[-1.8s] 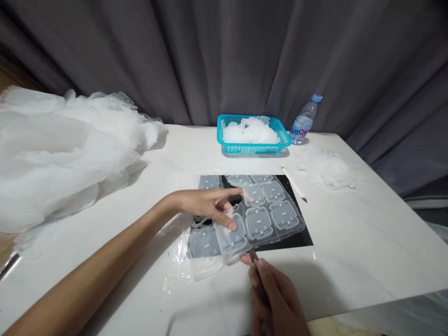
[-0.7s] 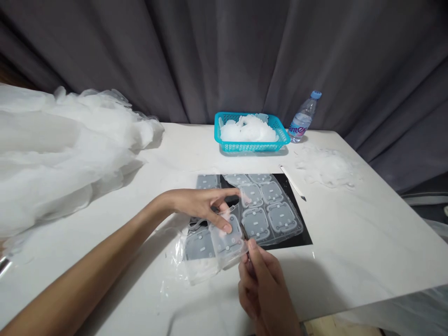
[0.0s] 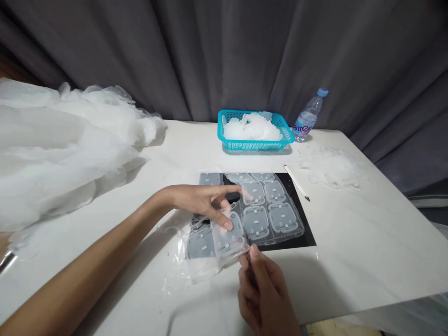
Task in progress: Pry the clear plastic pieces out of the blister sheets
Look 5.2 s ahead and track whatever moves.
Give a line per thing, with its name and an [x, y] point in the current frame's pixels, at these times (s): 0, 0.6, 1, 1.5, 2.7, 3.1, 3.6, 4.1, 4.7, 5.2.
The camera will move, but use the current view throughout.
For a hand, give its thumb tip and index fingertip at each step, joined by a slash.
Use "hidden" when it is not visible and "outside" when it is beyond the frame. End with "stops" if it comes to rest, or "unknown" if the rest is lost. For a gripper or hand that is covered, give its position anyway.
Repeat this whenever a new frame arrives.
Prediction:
pink thread snips: [249, 248] [244, 227] [242, 222] [241, 219] [240, 215] [287, 224] [284, 230] [297, 233] [289, 204] [259, 164]
clear blister sheet with torn gaps: [215, 233] [214, 233] [213, 233] [212, 234] [209, 235] [210, 222] [211, 229] [213, 238] [144, 199] [181, 258]
left hand: [232, 232]/[250, 203] [232, 233]/[248, 206] [231, 234]/[248, 207] [230, 236]/[249, 207] [225, 241]/[243, 208] [204, 184]/[197, 170] unknown
right hand: [254, 242]/[246, 267] [249, 223]/[249, 251] [248, 220]/[246, 241] [246, 219]/[243, 239] [246, 216]/[234, 230] [270, 237]/[280, 224] [277, 232]/[280, 229] [288, 228]/[289, 227] [292, 203]/[289, 208] [253, 170]/[260, 172]

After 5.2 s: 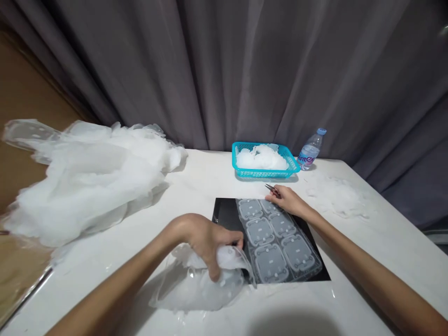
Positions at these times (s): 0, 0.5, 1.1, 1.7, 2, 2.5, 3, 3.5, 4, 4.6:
pink thread snips: [272, 189] [182, 144] [127, 164] [184, 175] [179, 142] [195, 143] [263, 193] [255, 257] [277, 283] [207, 194]
clear blister sheet with torn gaps: [204, 280] [231, 270] [231, 270] [231, 269] [231, 271] [233, 269] [240, 247] [234, 247] [242, 243] [258, 250]
clear six-cell blister sheet: [275, 239] [187, 173] [137, 189] [153, 187] [166, 179] [161, 183] [161, 183] hidden hidden hidden
left hand: [215, 290]/[239, 260] [232, 276]/[253, 249] [238, 280]/[255, 251] [238, 277]/[252, 248] [238, 277]/[252, 249] [238, 275]/[250, 247] [244, 210]/[236, 202] [246, 219]/[246, 206] [259, 218]/[257, 206] [271, 242]/[268, 218]
right hand: [266, 195]/[272, 197] [176, 150]/[180, 152] [137, 168]/[129, 168] [179, 179]/[181, 178] [172, 150]/[175, 146] [193, 148]/[191, 153] [254, 201]/[261, 199] [260, 270]/[262, 260] [288, 307]/[289, 297] [214, 196]/[212, 197]

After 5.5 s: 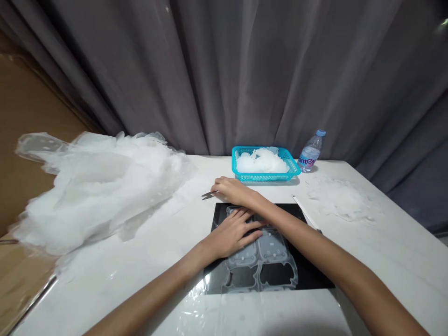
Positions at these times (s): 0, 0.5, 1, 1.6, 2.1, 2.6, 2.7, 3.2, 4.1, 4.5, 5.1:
pink thread snips: [209, 195] [235, 183] stops
white flat craft knife: [307, 214] [307, 214] [305, 215] [325, 211] [316, 225] [311, 228] [311, 227] [309, 229] [319, 227] [313, 231] [309, 240]
left hand: [261, 234]/[267, 225] [263, 237]/[270, 222] [272, 238]/[271, 225] [275, 243]/[271, 221] [276, 244]/[275, 222] [278, 245]/[274, 219] [279, 245]/[274, 219] [279, 246]/[274, 219] [278, 245]/[275, 219] [278, 245]/[275, 219] [279, 236]/[272, 209]
right hand: [215, 193]/[213, 195] [279, 199]/[280, 194] [311, 227]/[313, 226] [303, 213]/[299, 214] [289, 231]/[284, 230] [287, 233]/[282, 234] [286, 233]/[282, 234] [286, 233]/[279, 234] [297, 232]/[290, 232] [292, 235]/[286, 236] [282, 233]/[273, 228]

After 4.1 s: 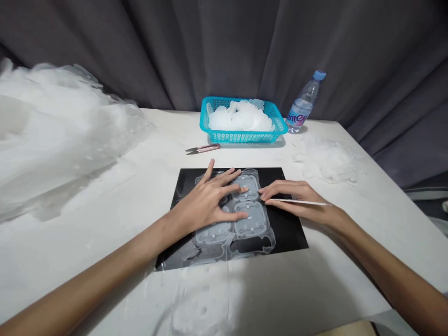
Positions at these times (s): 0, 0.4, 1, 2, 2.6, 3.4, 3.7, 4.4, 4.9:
white flat craft knife: [295, 202] [286, 206] [280, 218] [300, 205] [277, 211] [273, 203] [293, 206] [266, 220] [265, 215]
clear rounded plastic piece: hidden hidden hidden [243, 187] [237, 185] [249, 204] [244, 191] [235, 176] [238, 183]
left hand: [248, 218]/[248, 189] [248, 218]/[248, 189] [249, 208]/[245, 178] [248, 209]/[237, 177] [251, 196]/[245, 191] [264, 215]/[248, 217] [257, 202]/[245, 203] [246, 182]/[240, 178] [244, 200]/[240, 187]
right hand: [270, 203]/[262, 204] [263, 206]/[257, 208] [253, 204]/[244, 199] [268, 191]/[254, 193] [256, 202]/[255, 205] [261, 197]/[260, 199] [263, 198]/[261, 199] [246, 202]/[244, 198] [248, 203]/[251, 207]

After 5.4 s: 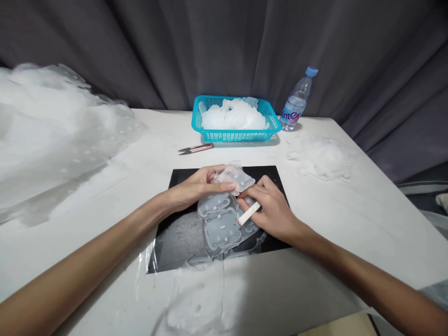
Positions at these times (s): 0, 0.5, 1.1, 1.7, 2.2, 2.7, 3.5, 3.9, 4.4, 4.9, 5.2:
white flat craft knife: [250, 213] [255, 222] [254, 222] [253, 227] [242, 214] [246, 217] [254, 213] [245, 183] [249, 176] [238, 224] [245, 221]
clear blister sheet with torn gaps: [228, 222] [227, 225] [227, 224] [227, 225] [222, 224] [223, 224] [221, 225] [225, 228] [238, 218] [222, 229] [222, 229]
clear rounded plastic piece: [234, 180] [238, 183] [235, 184] [229, 188] [221, 186] [226, 186] [227, 191] [226, 203] [221, 196] [215, 186] [216, 186]
left hand: [239, 189]/[241, 182] [239, 189]/[241, 189] [239, 199]/[246, 180] [233, 206]/[238, 179] [230, 203]/[230, 178] [232, 203]/[232, 178] [223, 171]/[220, 186] [232, 196]/[223, 183] [233, 212]/[241, 212] [223, 176]/[209, 174] [222, 175]/[210, 174]
right hand: [242, 202]/[240, 206] [245, 201]/[240, 201] [251, 200]/[238, 198] [244, 204]/[229, 204] [233, 195]/[232, 197] [234, 202]/[235, 203] [239, 195]/[238, 199] [232, 182]/[227, 181] [247, 167]/[247, 172] [226, 205]/[219, 194] [233, 194]/[223, 193]

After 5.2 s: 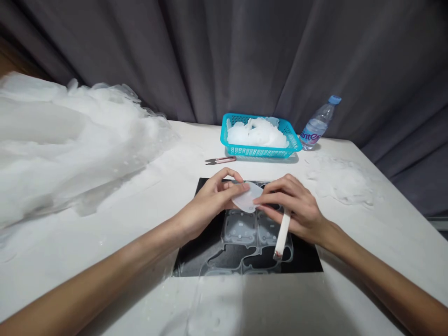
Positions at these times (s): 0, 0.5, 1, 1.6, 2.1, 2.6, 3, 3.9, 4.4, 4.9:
pink thread snips: [221, 161] [221, 161] [221, 161] [221, 161] [221, 161] [221, 161] [221, 161] [221, 161] [225, 161] [257, 164]
white flat craft knife: [283, 232] [292, 224] [306, 220] [312, 226] [317, 226] [315, 210] [302, 179] [298, 196] [298, 196] hidden
clear rounded plastic piece: [247, 196] [250, 194] [256, 196] [261, 200] [264, 215] [263, 214] [259, 214] [255, 220] [258, 227] [258, 224]
left hand: [254, 186]/[241, 184] [255, 185]/[247, 191] [259, 201]/[256, 203] [254, 205]/[261, 205] [260, 203]/[264, 205] [262, 197]/[262, 202] [262, 193]/[255, 198] [260, 192]/[255, 198] [263, 195]/[255, 205] [262, 195]/[253, 201]
right hand: [262, 205]/[255, 203] [267, 199]/[263, 198] [267, 200]/[265, 196] [269, 202]/[265, 199] [270, 201]/[271, 196] [267, 194]/[277, 189] [270, 178]/[277, 183] [222, 168]/[221, 165] [233, 165]/[230, 165] [262, 165]/[256, 173]

